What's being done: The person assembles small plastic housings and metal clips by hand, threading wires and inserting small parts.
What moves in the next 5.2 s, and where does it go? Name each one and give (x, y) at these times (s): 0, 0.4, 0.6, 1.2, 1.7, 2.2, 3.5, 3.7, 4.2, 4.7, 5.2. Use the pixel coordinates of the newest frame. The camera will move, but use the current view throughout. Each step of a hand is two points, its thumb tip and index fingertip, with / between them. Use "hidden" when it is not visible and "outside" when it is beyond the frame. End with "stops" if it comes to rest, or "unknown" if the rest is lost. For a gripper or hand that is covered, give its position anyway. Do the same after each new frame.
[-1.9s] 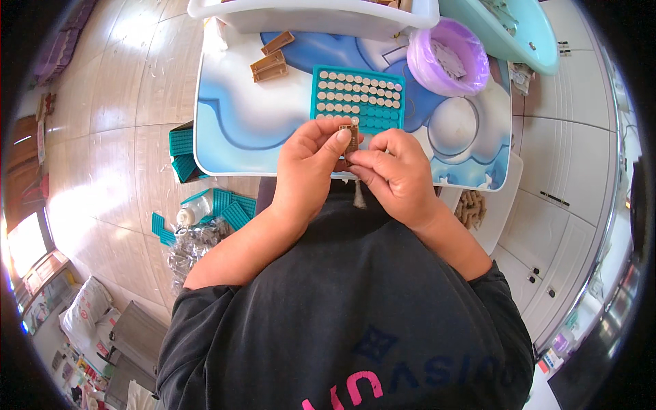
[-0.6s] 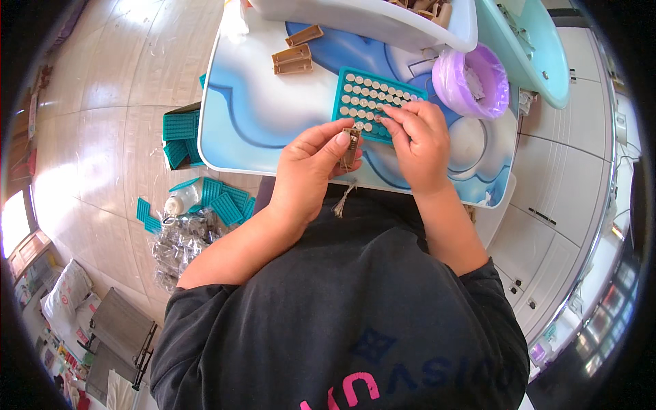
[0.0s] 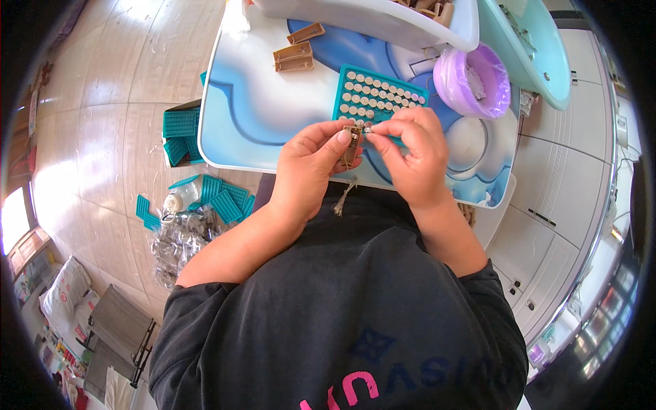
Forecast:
brown plastic housing with wire: (351, 146) (349, 150) (350, 146) (348, 147) (330, 143) (304, 133) (379, 161) (381, 161) (392, 164) (401, 160) (398, 154)
brown plastic cover half: (294, 64) (294, 64) (294, 64) (294, 64) (294, 64) (297, 71) (396, 165) (389, 163) (399, 163) (408, 158) (405, 152)
silver button cell: (367, 130) (353, 134) (354, 135) hidden hidden hidden hidden hidden hidden hidden hidden
left hand: (344, 131)/(351, 124) (343, 131)/(352, 125) (342, 130)/(351, 124) (341, 129)/(350, 124) (324, 127)/(333, 123) (296, 113)/(307, 110) (368, 124)/(390, 132) (376, 130)/(394, 132) (398, 174)/(395, 134) (395, 173)/(391, 158) (396, 151)/(405, 134)
right hand: (374, 135)/(385, 132) (361, 144)/(367, 137) (374, 134)/(377, 125) (360, 135)/(371, 130) (343, 128)/(348, 121) (326, 76)/(327, 69) (392, 185)/(416, 130) (386, 186)/(406, 128) (403, 170)/(406, 144) (413, 161)/(413, 145) (473, 76)/(472, 74)

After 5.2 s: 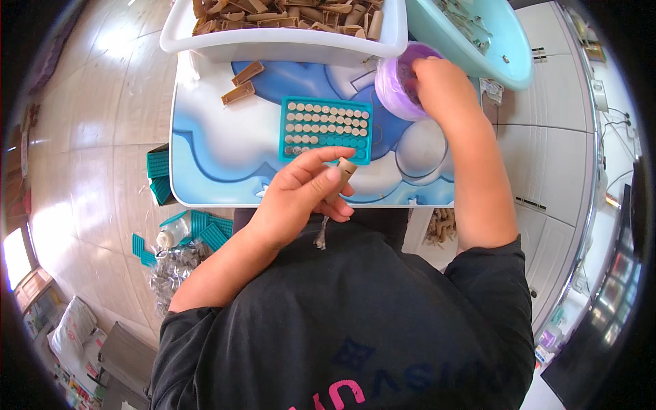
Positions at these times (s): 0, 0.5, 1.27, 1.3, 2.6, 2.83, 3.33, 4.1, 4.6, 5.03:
brown plastic housing with wire: (341, 174) (333, 183) (324, 176) (323, 176) (332, 180) (334, 181) (350, 183) hidden hidden hidden
brown plastic cover half: (344, 171) (333, 184) (323, 177) (323, 177) (331, 181) (334, 182) (350, 184) hidden hidden hidden
left hand: (335, 172)/(347, 153) (326, 158)/(341, 159) (313, 154)/(332, 155) (312, 154)/(332, 153) (326, 158)/(338, 160) (330, 159)/(342, 159) (326, 165)/(333, 164) (220, 129)/(225, 129) (223, 137)/(228, 139) (224, 140)/(229, 144)
right hand: (417, 77)/(417, 75) (422, 73)/(419, 68) (401, 119)/(403, 113) (386, 138)/(389, 131) (353, 176)/(357, 169) (353, 175)/(356, 170) (345, 196)/(361, 178) (475, 202)/(476, 200) (447, 113)/(446, 86) (453, 9)/outside

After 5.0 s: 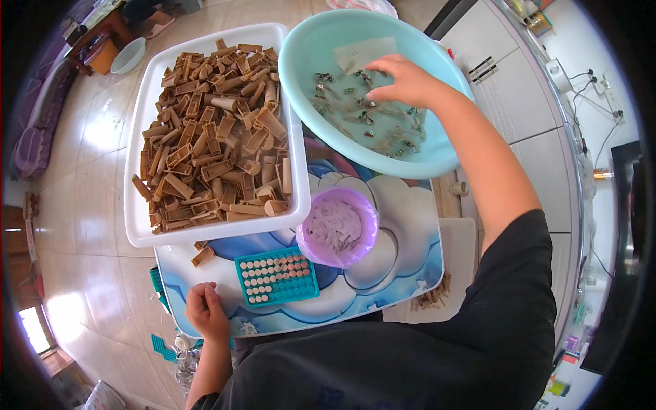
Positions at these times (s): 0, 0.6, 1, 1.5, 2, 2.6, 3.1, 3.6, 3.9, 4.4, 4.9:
bunch of wired metal clips: (367, 100) (383, 88) (371, 100) (432, 58) (484, 212) (383, 235) stops
small metal clip with wire: hidden hidden hidden hidden hidden hidden hidden (401, 250) (426, 249) (339, 317) (317, 335)
left hand: (206, 287)/(211, 288) (208, 291)/(212, 292) (209, 290)/(212, 290) (209, 287)/(213, 288) (210, 279)/(213, 280) (209, 269)/(210, 269) (209, 265)/(209, 264) (208, 263)/(208, 261) (208, 263)/(209, 262) (257, 312)/(248, 300) (295, 336)/(309, 331)
right hand: (371, 95)/(370, 68) (378, 70)/(374, 60) (367, 109)/(368, 87) (419, 42)/(418, 38) (490, 188)/(493, 175) (410, 229)/(409, 212) (416, 240)/(414, 228) (396, 249)/(404, 246) (434, 242)/(429, 242) (337, 321)/(342, 306) (310, 346)/(306, 335)

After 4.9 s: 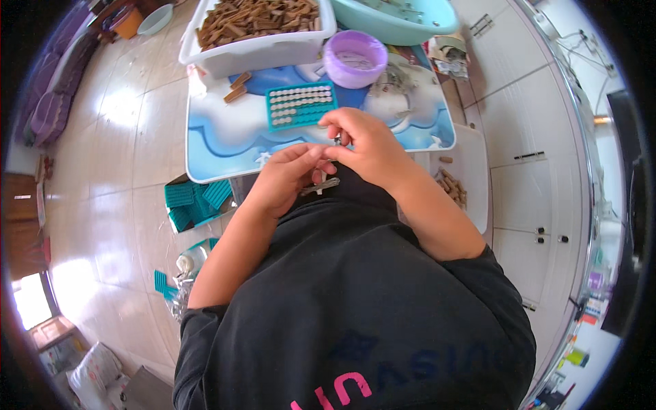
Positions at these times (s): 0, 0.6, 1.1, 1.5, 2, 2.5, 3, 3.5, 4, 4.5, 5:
brown plastic housing half: hidden hidden hidden hidden hidden hidden (299, 112) (297, 123) (301, 126) (290, 127) (279, 113)
small metal clip with wire: (337, 140) (331, 147) (328, 150) (323, 136) (348, 132) (345, 138) (322, 111) (306, 121) (298, 115) (287, 119) (273, 107)
left hand: (314, 145)/(328, 150) (326, 153)/(331, 152) (327, 156)/(328, 159) (322, 141)/(327, 150) (276, 80)/(274, 69) (234, 19)/(236, 12) (304, 110)/(305, 103) (286, 114)/(297, 107) (293, 118)/(306, 109) (285, 116)/(294, 113) (272, 108)/(273, 102)
right hand: (329, 151)/(327, 127) (338, 149)/(338, 143) (337, 146)/(334, 143) (330, 131)/(333, 129) (349, 125)/(351, 129) (347, 132)/(351, 135) (323, 102)/(323, 106) (309, 114)/(312, 111) (305, 111)/(307, 105) (299, 127)/(302, 104) (299, 136)/(302, 110)

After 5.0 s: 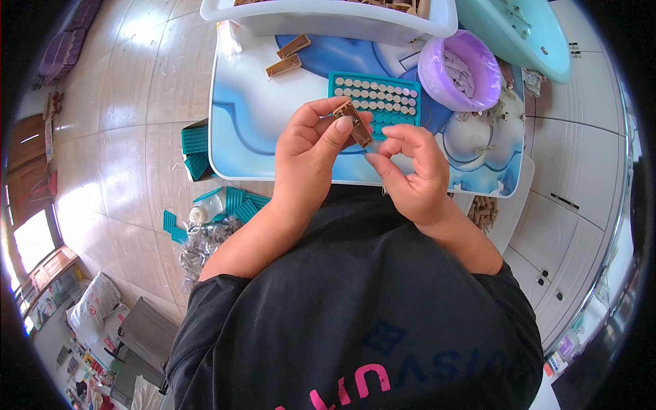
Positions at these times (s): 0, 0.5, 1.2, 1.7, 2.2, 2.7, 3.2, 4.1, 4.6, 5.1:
brown plastic cover half: (283, 66) (283, 66) (283, 66) (283, 66) (283, 66) (283, 66) (283, 66) (283, 66) (282, 68) (427, 156)
brown plastic housing half: (354, 124) (352, 130) (334, 147) (337, 143) (337, 143) (338, 144) (334, 140) (328, 146) (325, 147) (342, 151)
small metal clip with wire: (346, 113) (350, 121) (334, 137) (337, 133) (337, 132) (337, 132) (335, 129) hidden hidden (343, 140)
left hand: (347, 118)/(346, 101) (344, 122)/(351, 108) (325, 134)/(337, 122) (325, 130)/(337, 119) (326, 131)/(338, 119) (328, 133)/(339, 120) (323, 130)/(336, 118) (320, 130)/(328, 123) (315, 127)/(328, 124) (334, 129)/(350, 121)
right hand: (370, 158)/(385, 130) (364, 164)/(363, 150) (371, 122)/(372, 110) (351, 132)/(359, 127) (365, 130)/(368, 124) (348, 135)/(352, 130) (359, 129)/(360, 124) (342, 131)/(335, 120) (312, 69)/(306, 59) (440, 146)/(436, 142)

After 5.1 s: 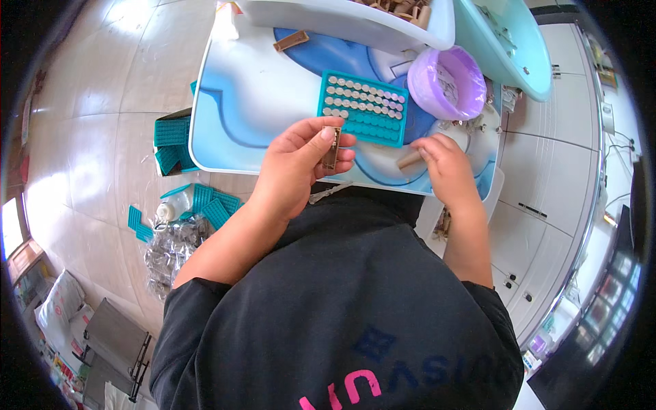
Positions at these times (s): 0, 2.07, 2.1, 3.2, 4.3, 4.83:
brown plastic cover half: (410, 160) (386, 154) (387, 153) (362, 159) stops
brown plastic housing half: (330, 148) (380, 157) (383, 155) (359, 159) (362, 158) (363, 162)
left hand: (326, 125)/(340, 120) (379, 167)/(379, 150) (378, 164)/(379, 146) (355, 138)/(370, 137) (363, 137)/(373, 138) (364, 141)/(374, 142)
right hand: (422, 151)/(418, 147) (388, 159)/(392, 137) (389, 157)/(393, 134) (427, 125)/(426, 116) (385, 157)/(388, 151) (383, 159)/(388, 154)

